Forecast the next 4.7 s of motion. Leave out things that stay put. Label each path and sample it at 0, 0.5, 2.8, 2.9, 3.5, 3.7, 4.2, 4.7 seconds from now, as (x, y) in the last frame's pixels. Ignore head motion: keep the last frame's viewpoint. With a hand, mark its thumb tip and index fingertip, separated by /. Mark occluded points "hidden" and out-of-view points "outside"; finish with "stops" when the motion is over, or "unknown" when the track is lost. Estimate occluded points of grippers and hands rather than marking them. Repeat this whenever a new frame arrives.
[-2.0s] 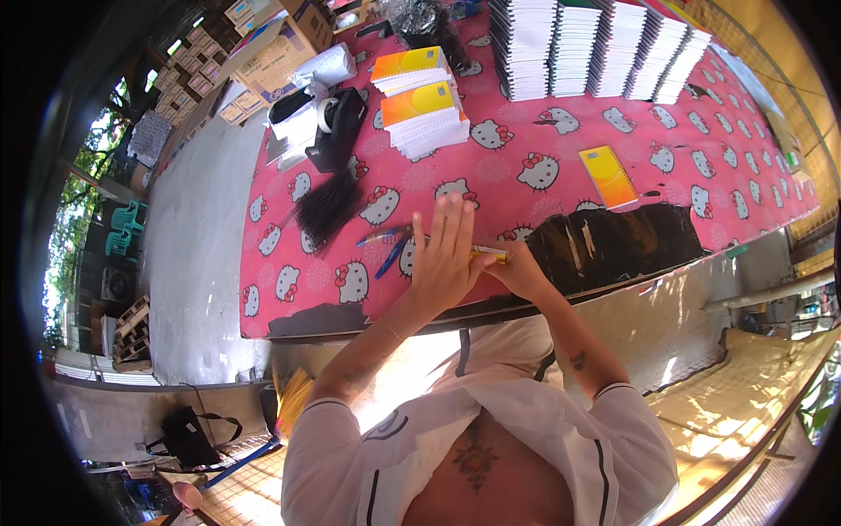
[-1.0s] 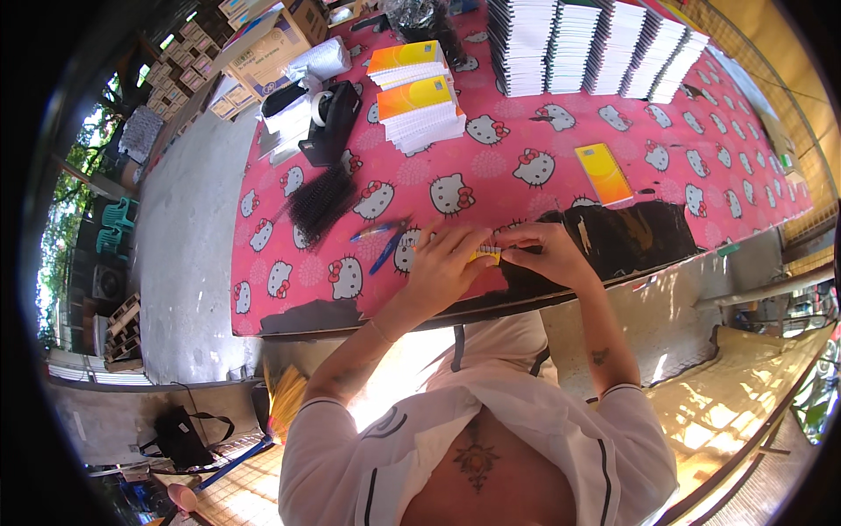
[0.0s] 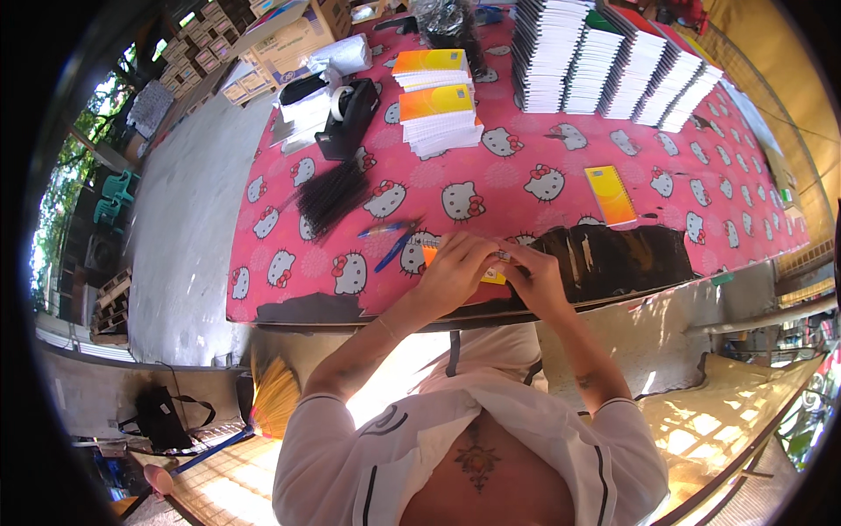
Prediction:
yellow-orange notebook: (467, 266) (512, 255) (603, 196) stops
left hand: (492, 263)/(493, 250) (510, 247)/(512, 231) (419, 112)/(429, 97) (421, 112)/(430, 97) (430, 117)/(431, 105) (437, 116)/(432, 107) (434, 105)/(430, 102) (427, 105)/(428, 92)
right hand: (499, 267)/(498, 244) (539, 252)/(537, 228) (466, 124)/(472, 105) (466, 123)/(472, 105) (474, 114)/(469, 99) (477, 121)/(474, 106) (477, 121)/(474, 97) (463, 122)/(458, 97)

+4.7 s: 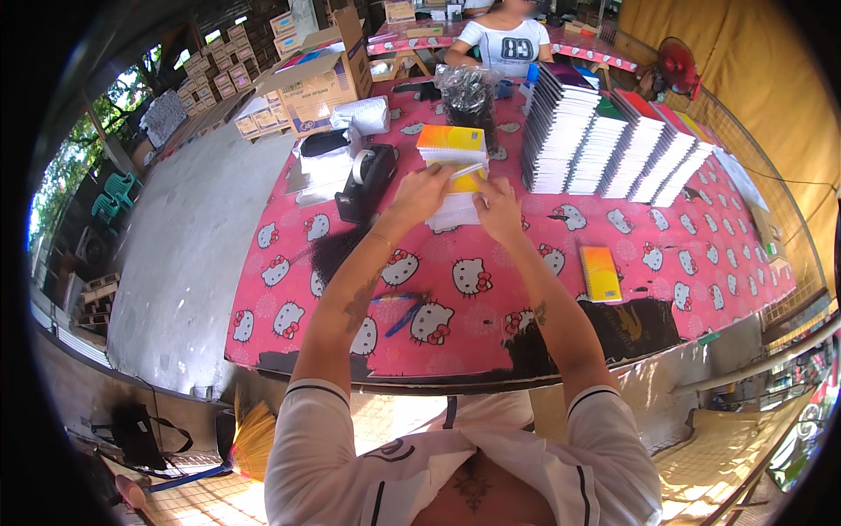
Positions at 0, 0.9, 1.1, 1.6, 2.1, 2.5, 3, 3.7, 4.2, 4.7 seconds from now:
yellow-orange notebook: (455, 172) (501, 306) (494, 309) (488, 312) (487, 311) (487, 313) (485, 320) (490, 324) (490, 328) (483, 330)
black spiral binding coil: hidden hidden hidden (426, 311) (426, 306) (441, 300) (450, 303) (460, 305) (468, 306) (465, 320)
left hand: (447, 181)/(449, 168) (422, 279)/(420, 256) (363, 270)/(361, 257) (439, 311)/(441, 297) (438, 301)/(440, 293) (439, 300)/(438, 290) (453, 313)/(453, 296) (471, 326)/(464, 287) (468, 312)/(465, 285) (462, 326)/(460, 317)
right hand: (477, 199)/(475, 175) (514, 307)/(518, 297) (507, 310)/(506, 298) (503, 314)/(495, 300) (501, 313)/(493, 301) (501, 314)/(493, 302) (497, 323)/(490, 311) (504, 325)/(497, 310) (497, 330)/(492, 316) (495, 335)/(487, 323)

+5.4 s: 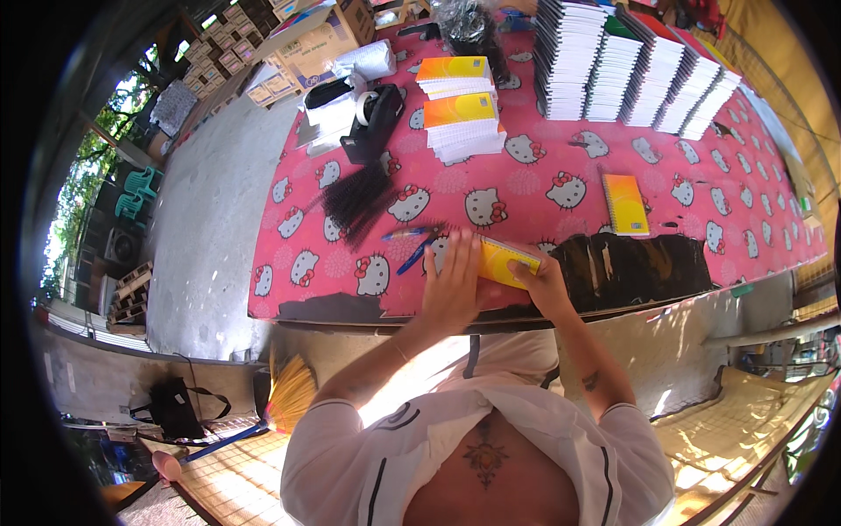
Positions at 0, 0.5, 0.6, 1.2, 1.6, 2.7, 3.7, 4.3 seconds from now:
yellow-orange notebook: (501, 262) (497, 269) (488, 269) (505, 280) (491, 277) (609, 209) (618, 212) (627, 210)
black spiral binding coil: (486, 239) (493, 259) (479, 258) (495, 267) (506, 272) (630, 201) hidden (609, 211)
left hand: (497, 289)/(474, 242) (502, 294)/(480, 239) (505, 332)/(488, 280) (519, 293)/(494, 237) (517, 294)/(504, 250) (515, 237)/(524, 220) (454, 124)/(454, 118) (444, 110)/(453, 113)
right hand: (510, 265)/(503, 249) (504, 276)/(497, 259) (504, 276)/(496, 258) (495, 283)/(488, 266) (494, 281)/(491, 266) (620, 210)/(625, 187) (590, 185)/(610, 163) (510, 105)/(508, 111)

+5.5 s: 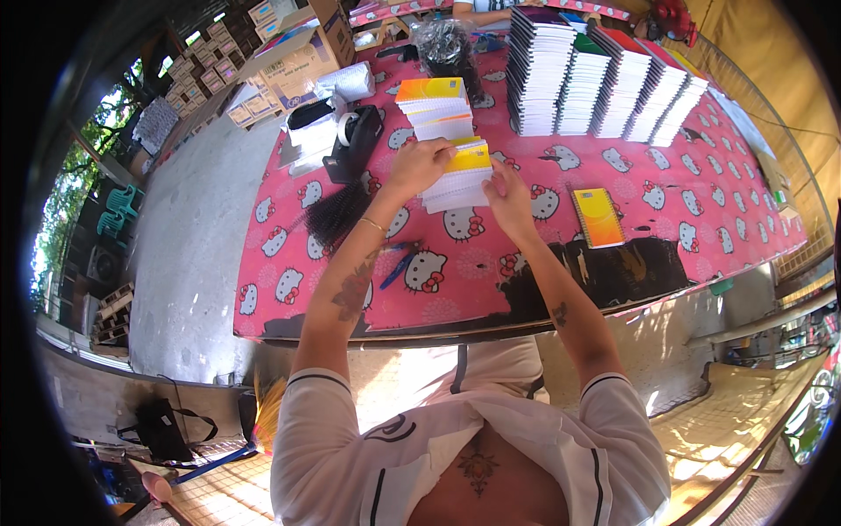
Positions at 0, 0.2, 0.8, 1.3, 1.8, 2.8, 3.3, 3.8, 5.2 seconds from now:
yellow-orange notebook: (460, 156) (460, 126) (477, 258) (479, 262) (479, 262) (476, 274) (480, 273) (490, 280) (490, 287)
black spiral binding coil: hidden hidden hidden hidden (419, 269) (449, 255) (458, 250) (476, 255) hidden
left hand: (452, 153)/(450, 146) (451, 133)/(448, 127) (469, 270)/(468, 241) (359, 217)/(356, 207) (435, 258)/(434, 247) (459, 259)/(455, 230) (463, 264)/(457, 227) (485, 276)/(464, 224) (482, 285)/(479, 275)
right hand: (484, 184)/(492, 158) (492, 177)/(502, 151) (490, 259)/(498, 241) (493, 267)/(486, 253) (494, 264)/(486, 252) (495, 274)/(489, 261) (494, 273)/(491, 259) (500, 276)/(496, 261) (494, 291)/(488, 277)

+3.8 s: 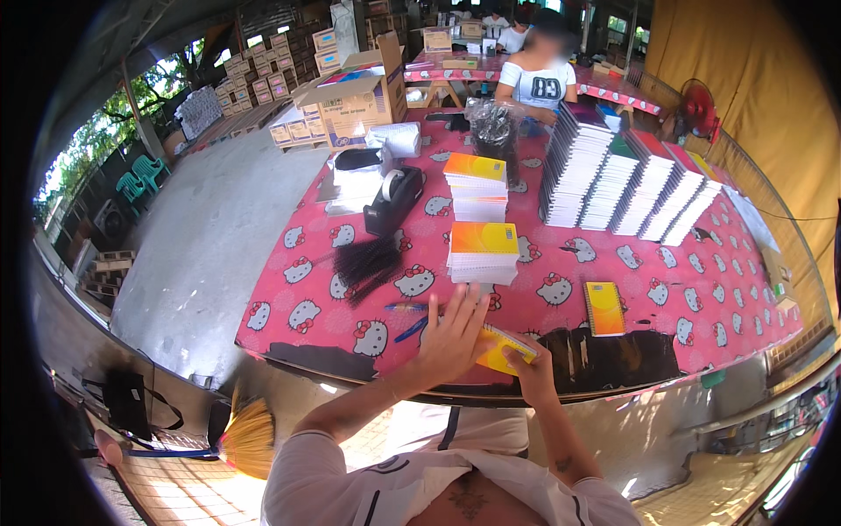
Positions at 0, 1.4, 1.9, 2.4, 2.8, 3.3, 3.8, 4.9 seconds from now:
yellow-orange notebook: (501, 350) (494, 357) (499, 355) (493, 352) (484, 343) (478, 341) (498, 351) (506, 350)
black spiral binding coil: (488, 327) hidden hidden (495, 343) (486, 336) (475, 331) (504, 347) (511, 344)
left hand: (492, 347)/(482, 298) (488, 355)/(486, 346) (498, 358)/(497, 322) (489, 370)/(491, 336) (499, 382)/(493, 337) (499, 384)/(496, 340) (500, 350)/(501, 341) (501, 349)/(508, 336)
right hand: (505, 350)/(503, 336) (496, 363)/(493, 350) (496, 362)/(493, 347) (495, 354)/(494, 339) (492, 353)/(489, 339) (488, 351)/(487, 333) (495, 356)/(497, 343) (512, 351)/(515, 336)

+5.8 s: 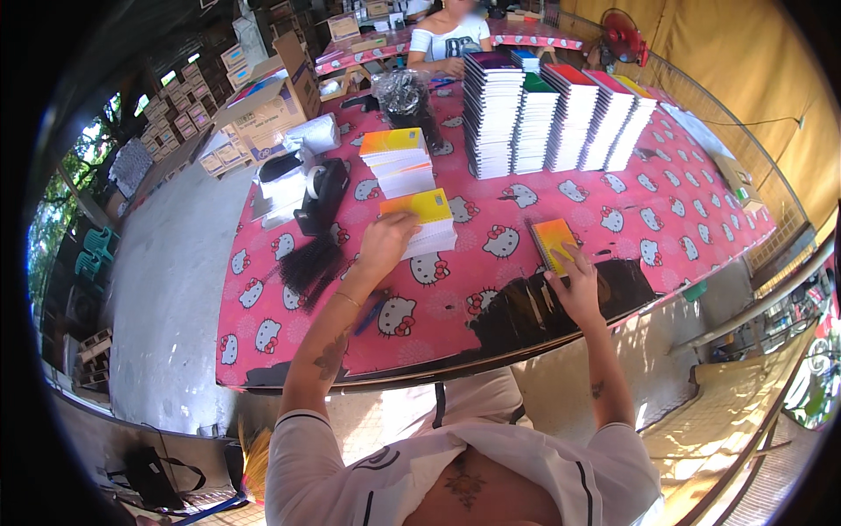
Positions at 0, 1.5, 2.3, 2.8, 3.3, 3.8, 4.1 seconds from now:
yellow-orange notebook: (417, 208) (453, 300) (452, 303) (451, 308) (450, 312) (457, 313) (458, 307)
black spiral binding coil: hidden hidden hidden (391, 312) (409, 301) (427, 292) hidden
left hand: (418, 228)/(416, 217) (438, 303)/(445, 276) (335, 268)/(331, 266) (404, 308)/(401, 295) (413, 310)/(413, 291) (441, 318)/(421, 278) (450, 323)/(425, 278)
right hand: (549, 276)/(556, 252) (461, 303)/(465, 286) (463, 306)/(461, 293) stops

